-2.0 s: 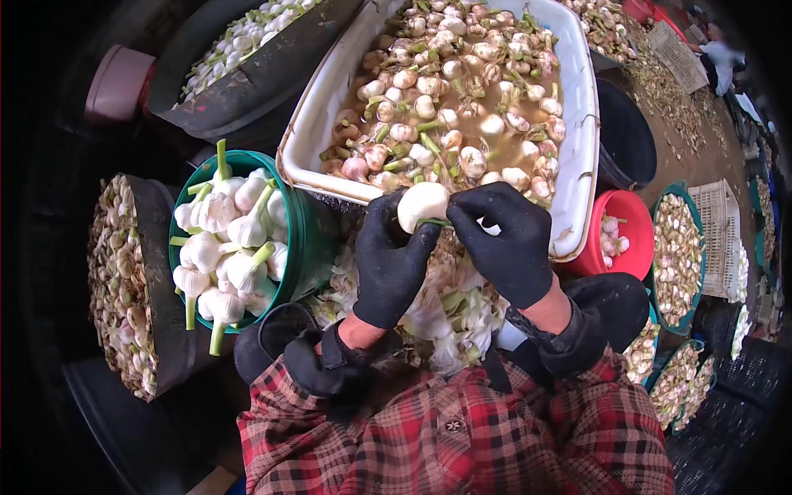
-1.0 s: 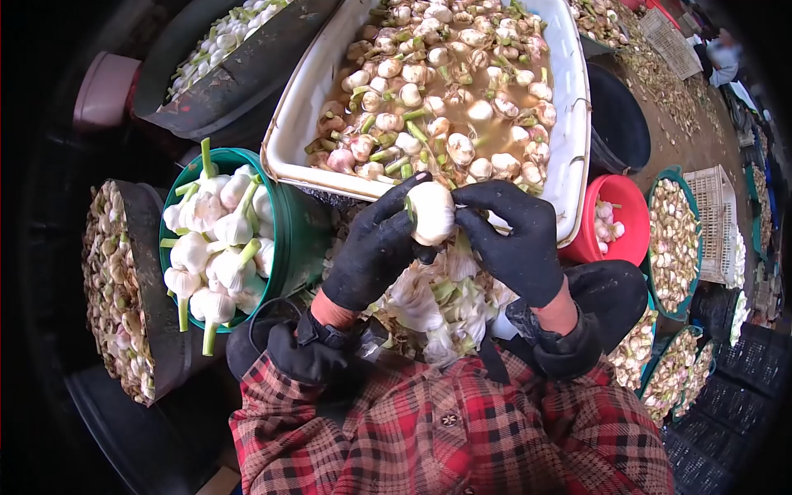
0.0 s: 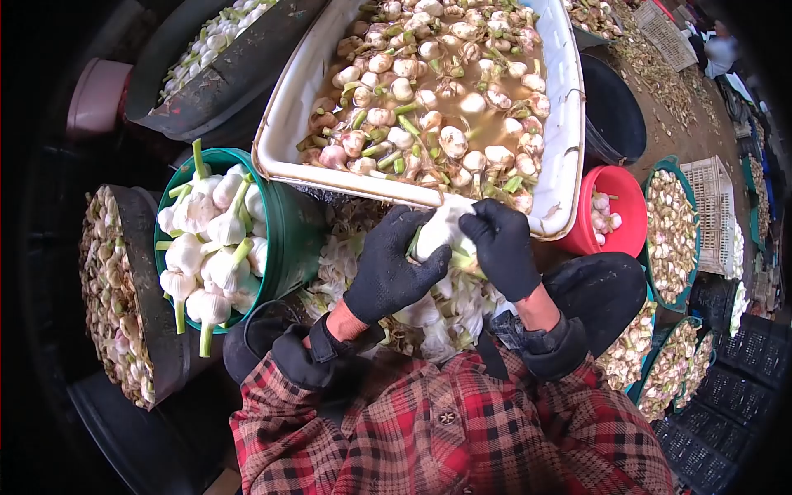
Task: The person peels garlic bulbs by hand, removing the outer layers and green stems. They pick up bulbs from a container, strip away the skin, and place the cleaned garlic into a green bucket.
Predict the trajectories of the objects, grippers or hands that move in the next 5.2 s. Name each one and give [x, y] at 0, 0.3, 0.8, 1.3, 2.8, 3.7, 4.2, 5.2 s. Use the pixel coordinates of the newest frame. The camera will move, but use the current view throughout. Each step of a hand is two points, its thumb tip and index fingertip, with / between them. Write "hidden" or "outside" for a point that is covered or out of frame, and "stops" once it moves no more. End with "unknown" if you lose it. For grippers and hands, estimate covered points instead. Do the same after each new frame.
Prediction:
garlic bulb with green stem: [437, 235] [417, 220] [419, 229] [602, 88] hidden hidden hidden hidden
garlic bulb with green stem: hidden hidden hidden hidden [400, 192] [417, 210] [421, 216] [435, 238]
small peeling knife: hidden hidden hidden hidden [453, 184] [459, 200] [463, 209] hidden
left hand: [441, 250]/[433, 211] [417, 232]/[413, 188] [431, 229]/[430, 204] [464, 305]/[455, 269] [407, 206]/[384, 168] [426, 233]/[410, 182] [406, 216]/[422, 181] [446, 259]/[435, 193]
right hand: [459, 221]/[467, 220] [468, 219]/[472, 220] [435, 256]/[430, 217] [606, 81]/[606, 69] [449, 186]/[446, 165] [467, 203]/[474, 203] [465, 215]/[461, 191] [457, 231]/[460, 224]

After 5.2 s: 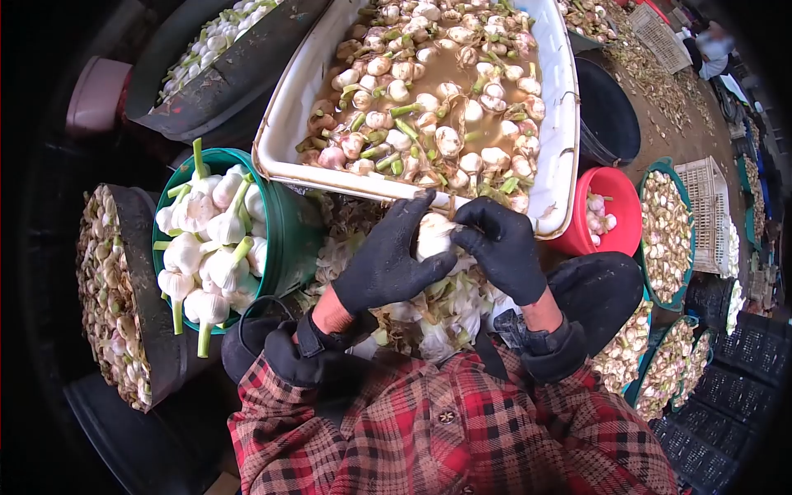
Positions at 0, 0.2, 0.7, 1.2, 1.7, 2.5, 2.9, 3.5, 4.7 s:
garlic bulb with green stem: [434, 236] [434, 239] [416, 227] [421, 230] [601, 100] hidden hidden hidden hidden
garlic bulb with green stem: hidden hidden hidden hidden hidden [465, 107] [420, 179] [398, 202] [424, 216]
left hand: [445, 257]/[434, 192] [443, 254]/[429, 209] [414, 237]/[415, 192] [422, 221]/[431, 215] [462, 278]/[458, 272] [461, 295]/[457, 273] [424, 205]/[410, 182] [407, 217]/[392, 179] [425, 230]/[426, 186]
right hand: [456, 229]/[459, 222] [453, 228]/[458, 223] [475, 211]/[478, 216] [439, 259]/[450, 221] [625, 106]/[621, 102] [472, 116]/[464, 91] [426, 195]/[416, 134] [427, 211]/[424, 192] [450, 221]/[449, 204]

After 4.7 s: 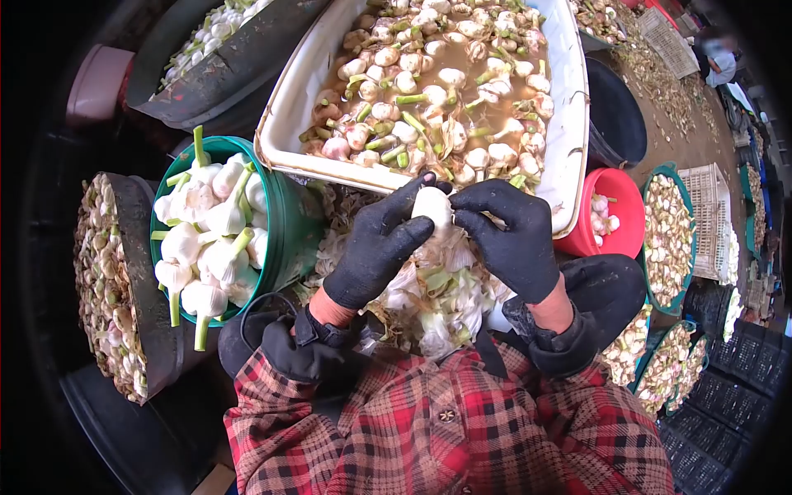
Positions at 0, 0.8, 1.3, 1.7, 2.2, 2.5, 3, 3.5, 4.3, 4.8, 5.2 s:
garlic bulb with green stem: [432, 212] [443, 230] [450, 250] [425, 223] [456, 225] [461, 211] hidden hidden hidden hidden hidden
garlic bulb with green stem: hidden hidden hidden hidden hidden hidden hidden [472, 115] [410, 193] [425, 209] [431, 214]
left hand: [434, 226]/[435, 181] [452, 243]/[440, 194] [452, 271]/[458, 212] [422, 220]/[430, 197] [450, 233]/[450, 239] [461, 231]/[461, 234] [465, 320]/[460, 290] [452, 243]/[449, 215] [418, 212]/[396, 169] [420, 232]/[412, 190] [431, 234]/[425, 187]
right hand: [459, 218]/[459, 200] [466, 220]/[466, 209] [471, 220]/[468, 218] [460, 236]/[458, 224] [489, 211]/[482, 199] [510, 174]/[502, 169] [551, 90]/[558, 76] [462, 119]/[465, 105] [443, 207]/[446, 190] [452, 222]/[457, 223] [466, 219]/[472, 219]

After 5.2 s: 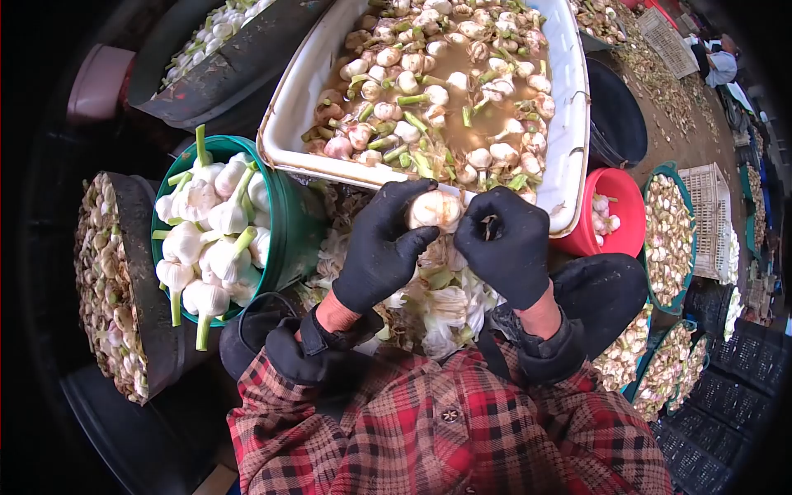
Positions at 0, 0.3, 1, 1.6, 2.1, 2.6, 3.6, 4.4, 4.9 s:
garlic bulb with green stem: [434, 212] [425, 202] [434, 221] [437, 217] [437, 217] [437, 221] [443, 246] [450, 237] [425, 218]
small peeling knife: hidden hidden hidden [475, 205] [516, 208] hidden hidden hidden hidden
left hand: [434, 232]/[428, 185] [430, 218]/[417, 175] [444, 241]/[429, 206] [444, 238]/[428, 192] [424, 224]/[432, 179] [445, 234]/[441, 193] [460, 259]/[440, 214] [447, 267]/[463, 199] [434, 238]/[434, 206]
right hand: [469, 217]/[475, 217] [499, 200]/[498, 189] [465, 196]/[439, 195] [469, 208]/[470, 200] [511, 210]/[507, 190] [468, 229]/[472, 218] [465, 240]/[467, 234] [484, 217]/[481, 220] [477, 229]/[474, 225]

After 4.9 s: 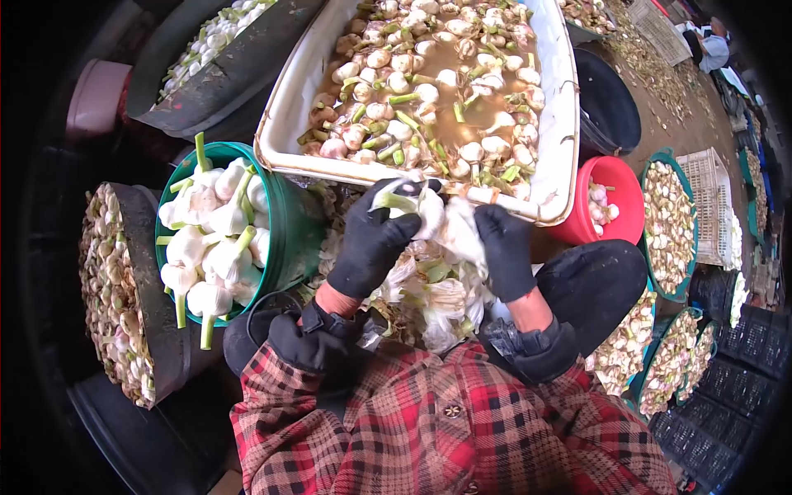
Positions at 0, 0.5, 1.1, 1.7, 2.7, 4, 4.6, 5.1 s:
garlic bulb with green stem: [417, 210] [436, 235] [570, 88] hidden hidden hidden hidden hidden
large garlic bulb with green stem: hidden hidden hidden [403, 62] [380, 177] [400, 203] [415, 216] [421, 223]
small peeling knife: hidden [487, 207] [598, 98] hidden [447, 172] [496, 165] [456, 197] [457, 205]
left hand: [425, 228]/[424, 198] [455, 247]/[440, 197] [455, 303]/[457, 278] [447, 310]/[447, 302] [385, 190]/[359, 154] [393, 216]/[393, 158] [422, 229]/[418, 172] [426, 227]/[426, 185]
right hand: [470, 219]/[466, 216] [447, 236]/[462, 210] [575, 109]/[570, 109] [389, 69]/[420, 67] [424, 190]/[439, 152] [494, 184]/[494, 166] [452, 217]/[455, 195] [454, 220]/[457, 203]

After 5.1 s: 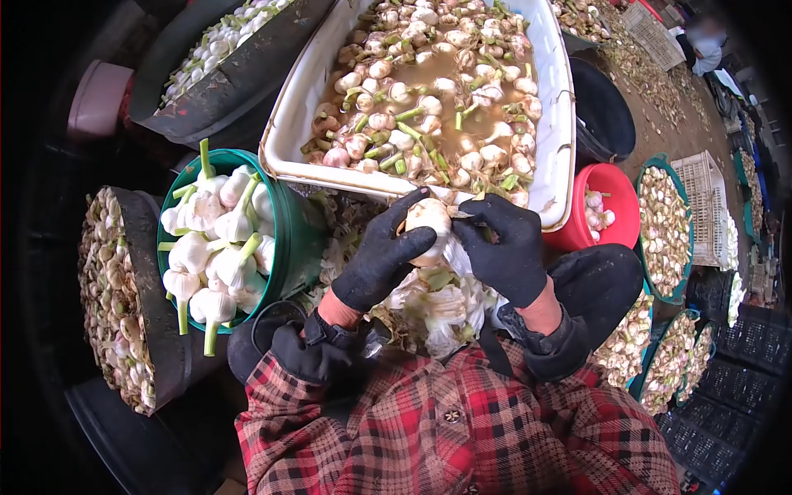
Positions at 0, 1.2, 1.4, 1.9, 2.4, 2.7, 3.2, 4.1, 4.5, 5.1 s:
large garlic bulb with green stem: [427, 230] [416, 217] [424, 221] [456, 265] [448, 247] [447, 254] [457, 257] [432, 238] [409, 212] [425, 227]
small peeling knife: [462, 213] hidden hidden hidden hidden hidden hidden hidden hidden [486, 238]
left hand: [432, 234]/[431, 194] [414, 220]/[424, 188] [436, 228]/[432, 196] [451, 295]/[463, 222] [457, 269]/[445, 225] [456, 284]/[450, 227] [460, 290]/[459, 225] [440, 259]/[437, 220] [414, 248]/[401, 194] [429, 222]/[422, 208]
right hand: [459, 227]/[461, 211] [446, 223]/[448, 210] [454, 219]/[457, 214] [480, 212]/[478, 205] [467, 240]/[474, 231] [470, 231]/[477, 228] [473, 227]/[474, 224] [480, 207]/[469, 205] [449, 246]/[447, 247] [450, 248]/[465, 230]

